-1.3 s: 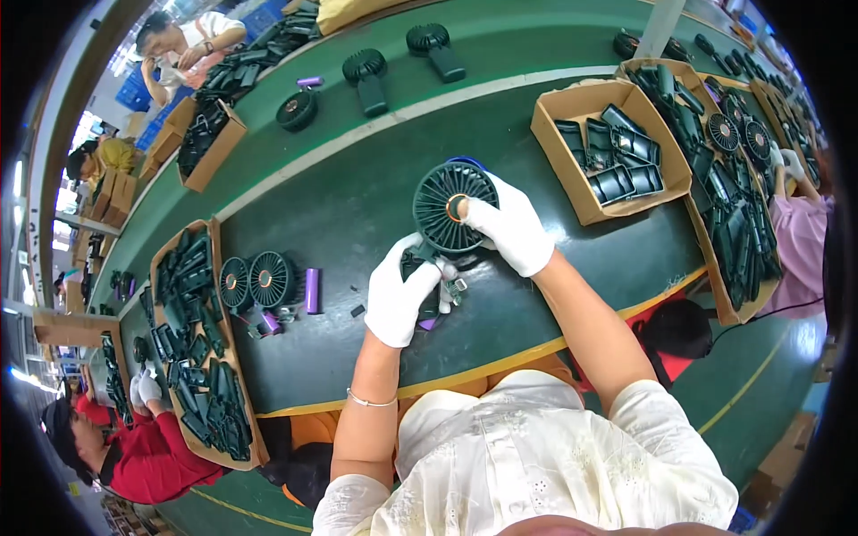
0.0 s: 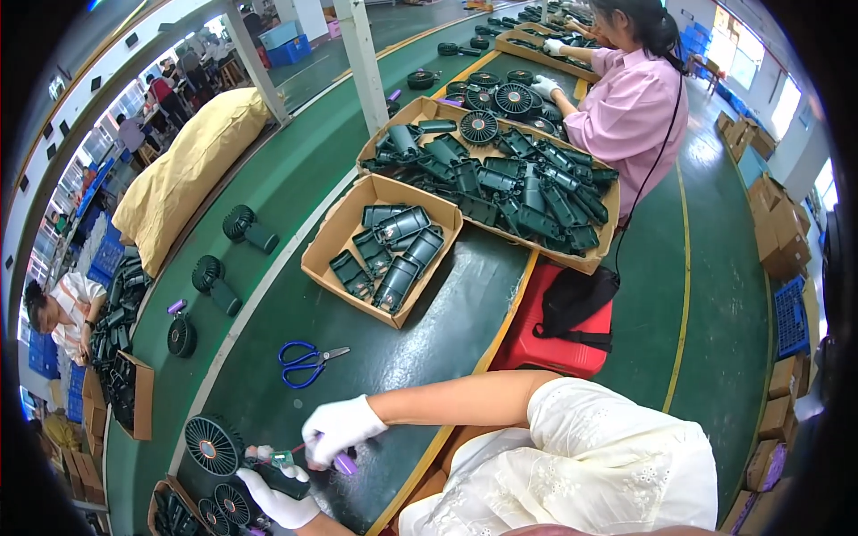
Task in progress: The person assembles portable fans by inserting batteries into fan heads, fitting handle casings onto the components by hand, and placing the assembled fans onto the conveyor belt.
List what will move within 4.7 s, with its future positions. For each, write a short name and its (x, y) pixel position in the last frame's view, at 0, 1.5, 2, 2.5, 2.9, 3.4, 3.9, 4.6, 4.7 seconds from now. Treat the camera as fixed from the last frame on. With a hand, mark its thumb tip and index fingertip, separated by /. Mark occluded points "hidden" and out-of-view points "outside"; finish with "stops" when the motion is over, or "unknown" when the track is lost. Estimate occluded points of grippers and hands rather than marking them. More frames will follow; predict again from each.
dark green fan head: (212, 444) (295, 391) (264, 397) (279, 396) (272, 400) stops
purple battery with wired circuit board: (345, 464) (319, 379) (323, 377) (340, 415) (329, 425) (323, 406) (326, 418) (328, 433) (326, 449)
dark green handle casing half: (282, 480) (339, 437) (329, 441) (344, 447) (336, 449) (329, 457) (329, 455) (333, 454) (337, 463)
left hand: (239, 468)/(249, 448) (319, 427)/(312, 416) (293, 418)/(306, 415) (307, 419)/(321, 421) (307, 431)/(310, 428) (288, 432)/(309, 424) (290, 433)/(310, 425) (293, 430)/(312, 428) (291, 437)/(309, 435)
right hand: (333, 472)/(330, 465) (312, 409)/(295, 396) (313, 400)/(305, 389) (332, 421)/(317, 422) (314, 425)/(304, 428) (317, 427)/(312, 420) (317, 425)/(306, 425) (324, 429)/(307, 434) (322, 443)/(310, 444)

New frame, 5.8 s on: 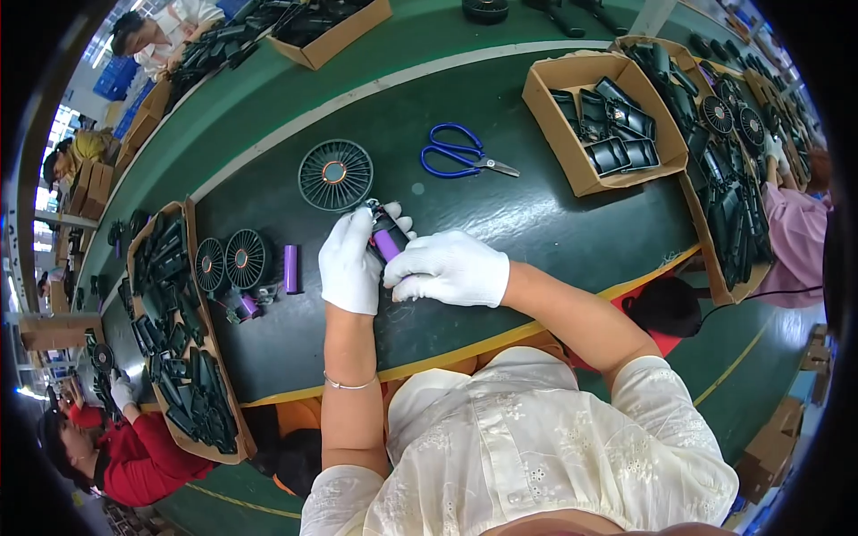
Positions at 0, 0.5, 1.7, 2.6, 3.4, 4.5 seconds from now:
dark green fan head: (335, 174) (322, 169) (334, 170) (310, 176) (302, 184) (347, 171)
purple battery with wired circuit board: (386, 244) (393, 237) (403, 230) (409, 225) hidden hidden
dark green handle casing half: (390, 241) (396, 239) (396, 227) (402, 228) (394, 229) hidden
dark green handle cover: hidden hidden hidden (468, 212) (396, 214) (400, 244)
left hand: (358, 210)/(377, 205) (357, 210)/(374, 196) (383, 216)/(386, 191) (385, 208)/(391, 188) (383, 225)/(387, 185) (363, 240)/(395, 196)
right hand: (402, 294)/(394, 284) (399, 271)/(405, 219) (419, 225)/(422, 219) (492, 229)/(470, 186) (408, 234)/(394, 196) (400, 281)/(403, 293)

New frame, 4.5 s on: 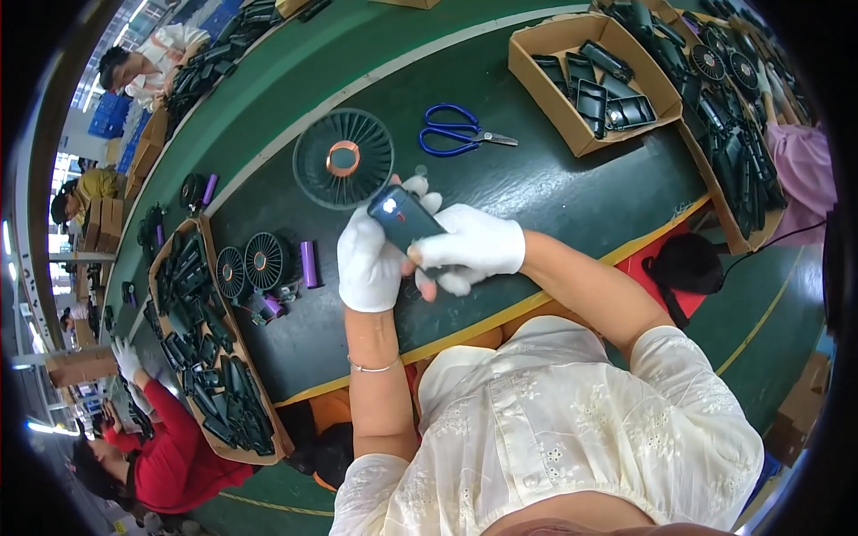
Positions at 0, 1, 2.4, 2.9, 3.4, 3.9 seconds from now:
dark green fan head: (343, 158) (378, 155) outside stops
cardboard box with a few handle covers: (594, 82) (594, 82) (382, 80) (386, 88) (385, 83) (384, 71)
cardboard box full of handle covers: (353, 3) (353, 3) (353, 3) outside outside (603, 76)
left hand: (370, 224)/(399, 181) (372, 203)/(413, 189) (325, 148)/(311, 137) (338, 154)/(317, 135) (338, 147)/(317, 131) (343, 136)/(315, 117)
right hand: (413, 260)/(418, 274) (404, 253)/(399, 254) (472, 28)/(467, 8) outside (559, 39)/(564, 29) (653, 122)/(654, 110)

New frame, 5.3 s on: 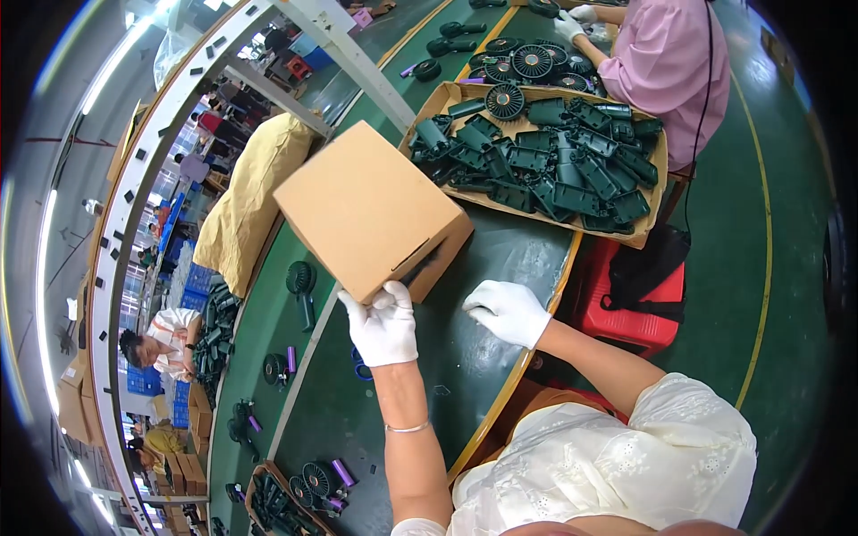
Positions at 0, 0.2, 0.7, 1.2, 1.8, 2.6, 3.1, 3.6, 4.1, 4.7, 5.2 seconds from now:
cardboard box with a few handle covers: (369, 210) (370, 209) (369, 287) (214, 261) stops
dark green fan head: (243, 411) (243, 411) (243, 411) (243, 411) (243, 411) (243, 411) (260, 416) (345, 415) (339, 405) (340, 422) (349, 443)
purple battery with wired circuit board: (255, 423) (255, 423) (255, 423) (255, 423) (255, 423) (255, 423) (268, 408) (414, 471) (413, 454) stops
dark green handle casing half: hidden hidden hidden hidden hidden hidden hidden hidden hidden outside (352, 488)
left hand: (335, 291)/(353, 272) (330, 310)/(343, 289) (343, 407)/(323, 407) (276, 368)/(256, 358) (348, 511)/(335, 509) (282, 370)/(272, 368) (282, 401)/(279, 388) (425, 470)/(421, 454) outside outside (353, 494)/(356, 485)
right hand: (474, 312)/(470, 309) (473, 310)/(469, 307) (486, 303)/(480, 298) (489, 289)/(482, 280) (470, 288)/(465, 281) (439, 378)/(431, 378) (437, 364)/(432, 362) (358, 368)/(366, 401) (364, 352)/(351, 369) (367, 380)/(353, 386) (375, 408)/(365, 406)

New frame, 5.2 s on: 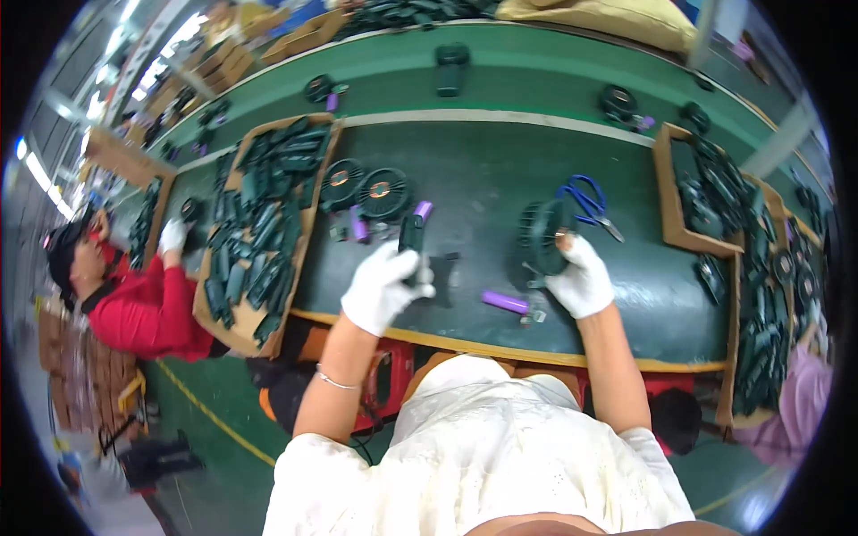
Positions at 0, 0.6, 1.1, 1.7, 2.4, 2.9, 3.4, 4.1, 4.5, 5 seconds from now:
dark green fan head: (546, 237) (577, 211) (539, 212) (466, 166) (493, 206) (522, 191) (526, 199) (515, 194) (517, 195) (503, 172)
purple battery with wired circuit board: (505, 303) (505, 303) (505, 303) (533, 302) (567, 251) (568, 256) (559, 246) (544, 259) (548, 265) (551, 225)
dark green handle casing half: (410, 245) (521, 267) (504, 277) (483, 252) (497, 270) (505, 269) (502, 276) (505, 273) (522, 276) (514, 250)
left hand: (407, 252)/(414, 246) (530, 261)/(540, 249) (517, 250)/(516, 247) (474, 209)/(485, 201) (496, 244)/(499, 224) (510, 236)/(519, 234) (507, 226)/(525, 243) (508, 228)/(523, 240) (523, 224)/(534, 242) (519, 212)/(522, 221)
right hand: (568, 240)/(546, 221) (577, 224)/(575, 207) (534, 248)/(538, 223) (529, 282)/(505, 274) (538, 259)/(532, 234) (538, 253)/(540, 244) (529, 247)/(530, 240) (528, 249)/(527, 237) (540, 253)/(532, 242) (548, 236)/(549, 212)

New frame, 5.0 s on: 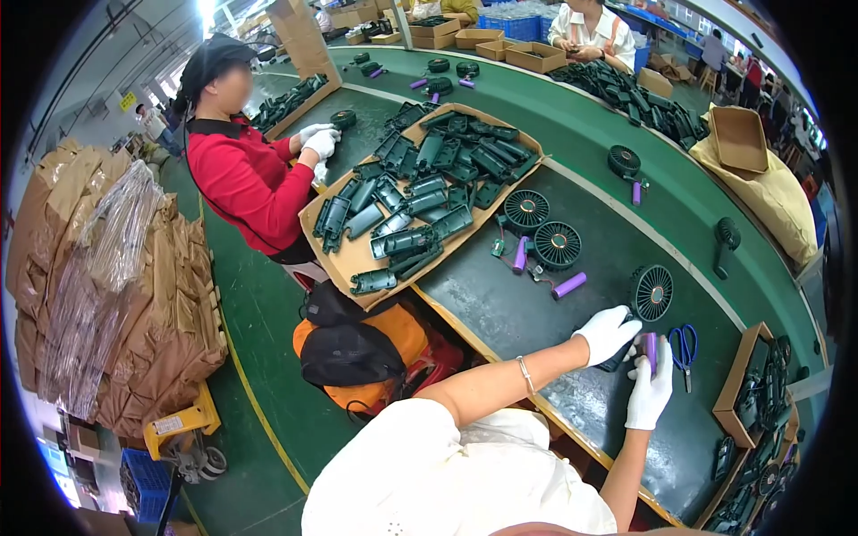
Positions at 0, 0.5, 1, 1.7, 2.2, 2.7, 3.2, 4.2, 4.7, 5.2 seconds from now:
dark green fan head: (652, 292) (642, 289) (641, 283) (634, 274) (635, 273) (639, 278) (641, 279) (635, 273) (631, 272) (640, 285)
purple battery with wired circuit board: (650, 351) (635, 349) (614, 340) (615, 344) (617, 343) (621, 339) (623, 339) (622, 339) (623, 344) hidden
dark green handle casing half: (614, 354) (611, 353) (611, 340) (617, 342) (619, 343) stops
dark green handle cover: (723, 457) (723, 457) (723, 457) (723, 457) (723, 457) (723, 457) (723, 457) (723, 451) (667, 415) (643, 344)
left hand: (638, 327)/(632, 335) (631, 321)/(629, 327) (628, 314)/(630, 322) (626, 309)/(635, 313) (629, 310)/(635, 315) (624, 333)/(636, 316) (624, 333)/(638, 321) (624, 328)/(636, 313) (623, 331)/(635, 317) (624, 341)/(629, 329)
right hand: (644, 358)/(655, 341) (622, 371)/(628, 355) (599, 367)/(609, 352) (620, 360)/(619, 353) (617, 360)/(614, 352) (626, 354)/(614, 355) (629, 354)/(617, 356) (711, 464)/(727, 450) (655, 435)/(679, 410) (627, 359)/(652, 340)

